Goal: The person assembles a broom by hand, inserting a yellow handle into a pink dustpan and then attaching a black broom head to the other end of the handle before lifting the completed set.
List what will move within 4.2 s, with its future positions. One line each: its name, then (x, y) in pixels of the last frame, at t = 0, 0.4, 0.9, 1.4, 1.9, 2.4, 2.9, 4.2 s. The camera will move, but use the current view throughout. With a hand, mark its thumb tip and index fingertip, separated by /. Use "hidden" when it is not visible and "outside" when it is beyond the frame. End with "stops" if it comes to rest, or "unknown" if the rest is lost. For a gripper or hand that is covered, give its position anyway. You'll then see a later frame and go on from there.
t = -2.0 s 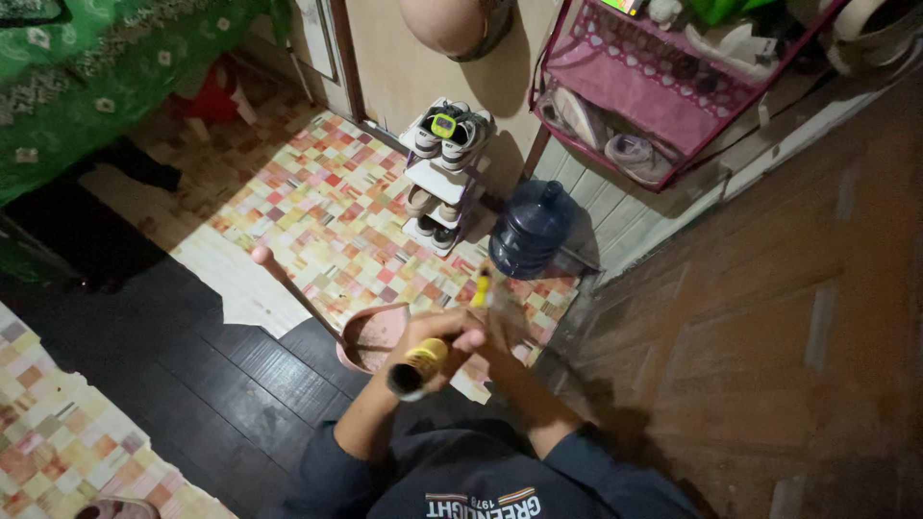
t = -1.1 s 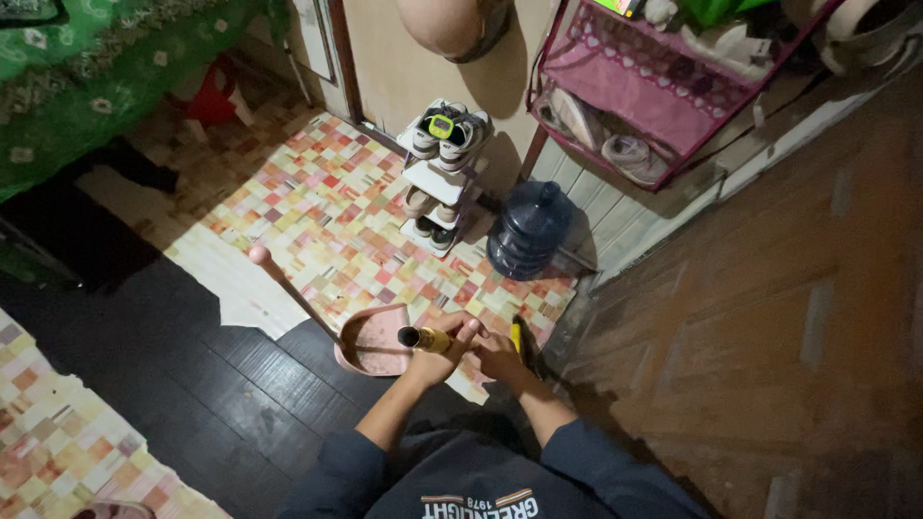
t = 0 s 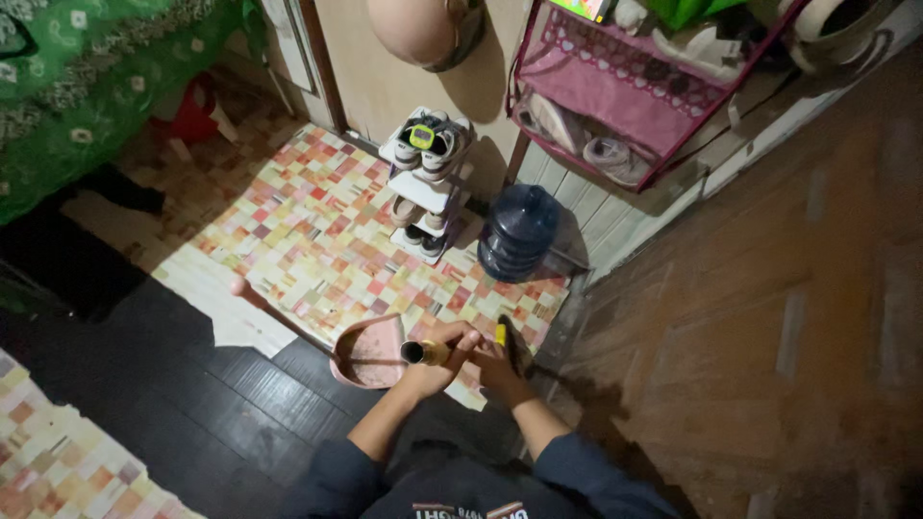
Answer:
yellow-handled broom: (437, 353) (456, 329) (459, 342) (437, 360) (429, 362) (399, 353) (407, 362) (413, 392)
left hand: (477, 335)/(481, 346) (493, 312)/(494, 326) (495, 333)/(496, 335) (476, 337)/(478, 348) (465, 343)/(470, 353) (441, 337)/(446, 347) (452, 347)/(451, 351) (456, 371)/(453, 376)
right hand: (471, 352)/(448, 337) (478, 338)/(477, 325) (442, 343)/(439, 324) (465, 342)/(462, 330) (464, 357)/(457, 344) (434, 365)/(429, 355) (419, 338)/(420, 325) (402, 349)/(401, 349)

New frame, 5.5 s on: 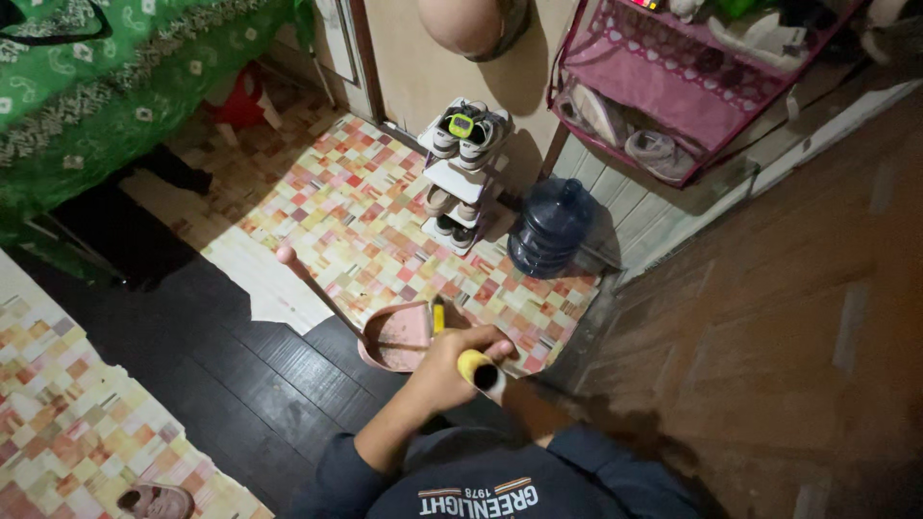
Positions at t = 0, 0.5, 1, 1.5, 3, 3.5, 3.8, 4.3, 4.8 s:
yellow-handled broom: (473, 365) (433, 350) (444, 349) (444, 351) (455, 362) (487, 354) (465, 365) (468, 356) (462, 357)
left hand: (508, 347)/(504, 354) (475, 322)/(480, 329) (483, 333)/(489, 341) (486, 335)/(491, 344) (492, 342)/(498, 350) (521, 337)/(522, 345) (510, 345)/(495, 350) (504, 343)/(509, 346) (499, 339)/(504, 346)
right hand: (509, 350)/(514, 361) (476, 324)/(482, 327) (483, 358)/(480, 345) (473, 359)/(470, 349) (478, 344)/(480, 343) (455, 349)/(448, 349) (463, 328)/(449, 328) (477, 354)/(478, 346) (474, 356)/(473, 340)

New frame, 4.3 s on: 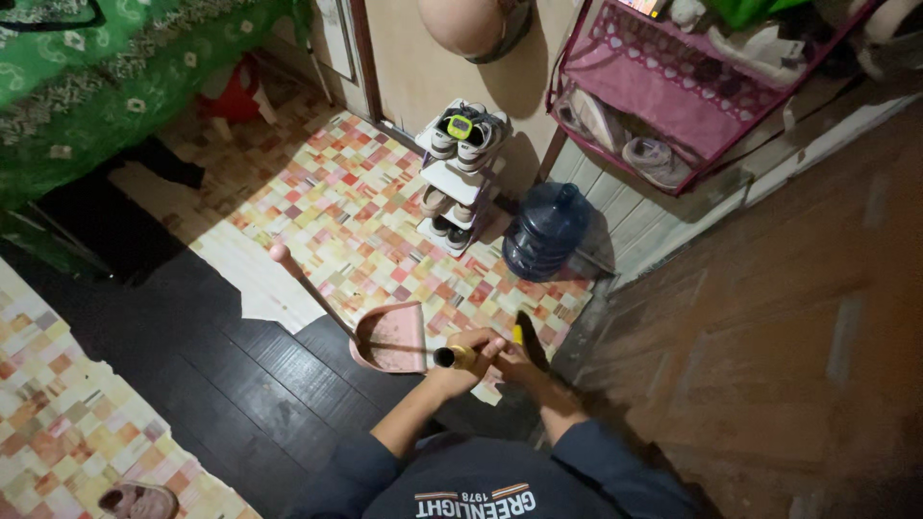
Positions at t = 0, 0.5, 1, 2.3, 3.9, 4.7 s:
yellow-handled broom: (463, 356) (457, 357) (465, 340) (460, 362) (445, 361) (480, 362)
left hand: (500, 344)/(505, 347) (496, 340)/(500, 347) (504, 332)/(503, 338) (500, 343)/(504, 349) (495, 341)/(489, 346) (520, 351)/(518, 357)
right hand: (472, 354)/(473, 347) (469, 356)/(469, 341) (451, 356)/(445, 334) (484, 345)/(477, 341) (463, 312)/(464, 310) (530, 347)/(527, 343)

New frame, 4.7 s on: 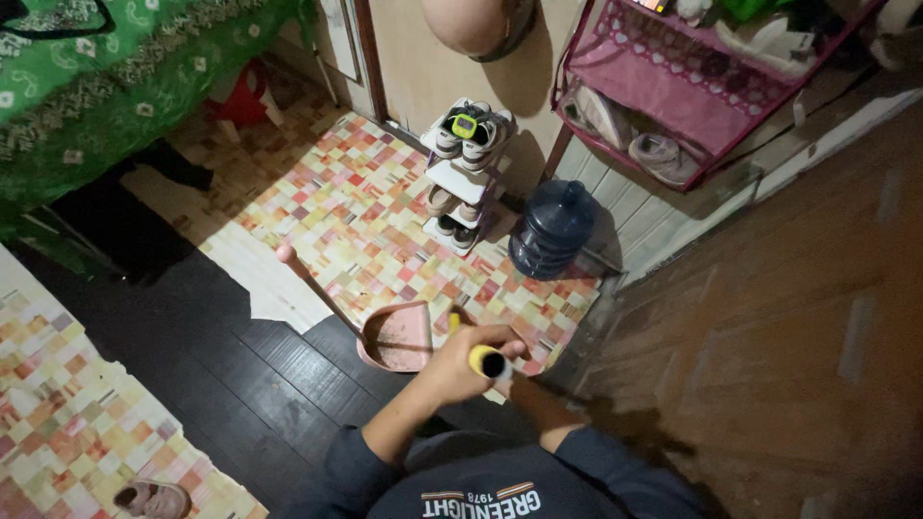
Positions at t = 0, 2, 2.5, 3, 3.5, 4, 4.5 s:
yellow-handled broom: (482, 359) (470, 366) (451, 365) (458, 373) (456, 370) (496, 368) (436, 356)
left hand: (522, 348)/(520, 354) (514, 348)/(504, 349) (495, 346)/(499, 353) (500, 353)/(502, 360) (498, 350)/(500, 357) (530, 356)/(527, 360) (490, 335)/(493, 341)
right hand: (533, 345)/(529, 341) (490, 333)/(490, 340) (486, 339)/(486, 343) (487, 344)/(491, 347) (490, 347)/(483, 342) (497, 328)/(473, 318) (476, 342)/(468, 334)

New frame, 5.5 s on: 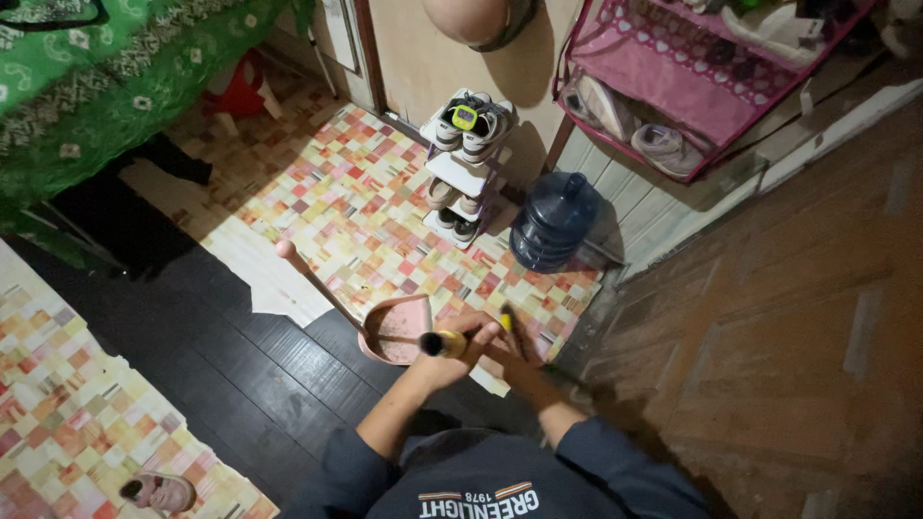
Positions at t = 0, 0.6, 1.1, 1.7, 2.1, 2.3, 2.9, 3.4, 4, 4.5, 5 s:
yellow-handled broom: (451, 343) (448, 365) (442, 338) (436, 353) (463, 347) (476, 341) (456, 364) (466, 341) (422, 342) (456, 363) (445, 353)
left hand: (495, 329)/(497, 337) (504, 343)/(495, 348) (482, 321)/(491, 327) (479, 331)/(486, 339) (505, 340)/(502, 349) (513, 338)/(516, 340) (502, 346)/(504, 348) (507, 323)/(512, 331) (475, 315)/(482, 324) (500, 345)/(504, 351) (490, 335)/(495, 339)
right hand: (475, 342)/(474, 334) (480, 327)/(460, 305) (483, 341)/(477, 333) (474, 349)/(477, 342) (446, 337)/(437, 337) (510, 343)/(519, 346) (489, 330)/(490, 331) (486, 316)/(459, 317) (480, 316)/(473, 318) (490, 338)/(486, 335) (482, 339)/(485, 343)

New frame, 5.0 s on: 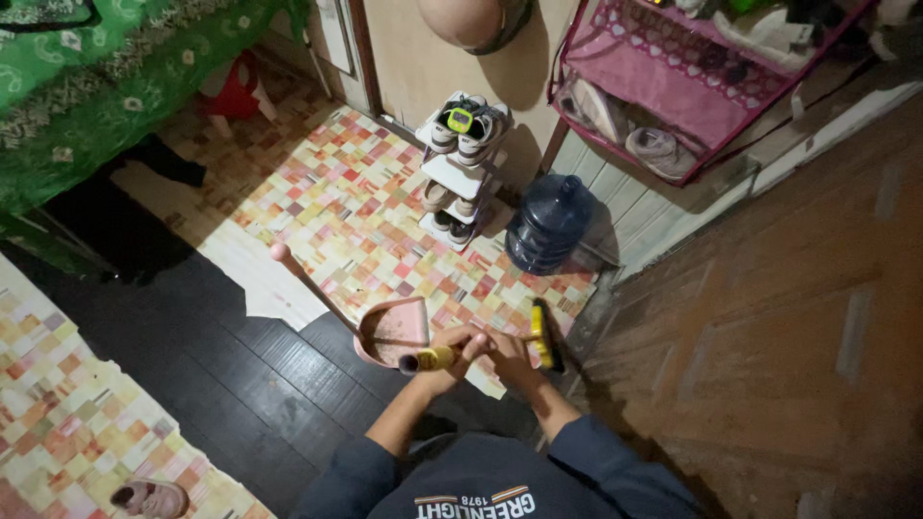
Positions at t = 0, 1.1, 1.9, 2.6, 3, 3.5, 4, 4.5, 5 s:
yellow-handled broom: (438, 356) (465, 370) (455, 337) (435, 361) (466, 366) (453, 358) (478, 351) (443, 351) (464, 334)
left hand: (484, 338)/(489, 342) (499, 349)/(501, 355) (496, 322)/(501, 329) (494, 334)/(494, 340) (506, 351)/(508, 357) (497, 344)/(501, 348) (511, 342)/(514, 344) (493, 327)/(499, 331) (506, 324)/(508, 326)
right hand: (476, 341)/(479, 344) (481, 340)/(474, 326) (465, 340)/(468, 330) (465, 316)/(453, 315) (488, 343)/(485, 337) (490, 337)/(482, 326) (503, 339)/(519, 344) (478, 329)/(473, 323) (479, 337)/(473, 325)

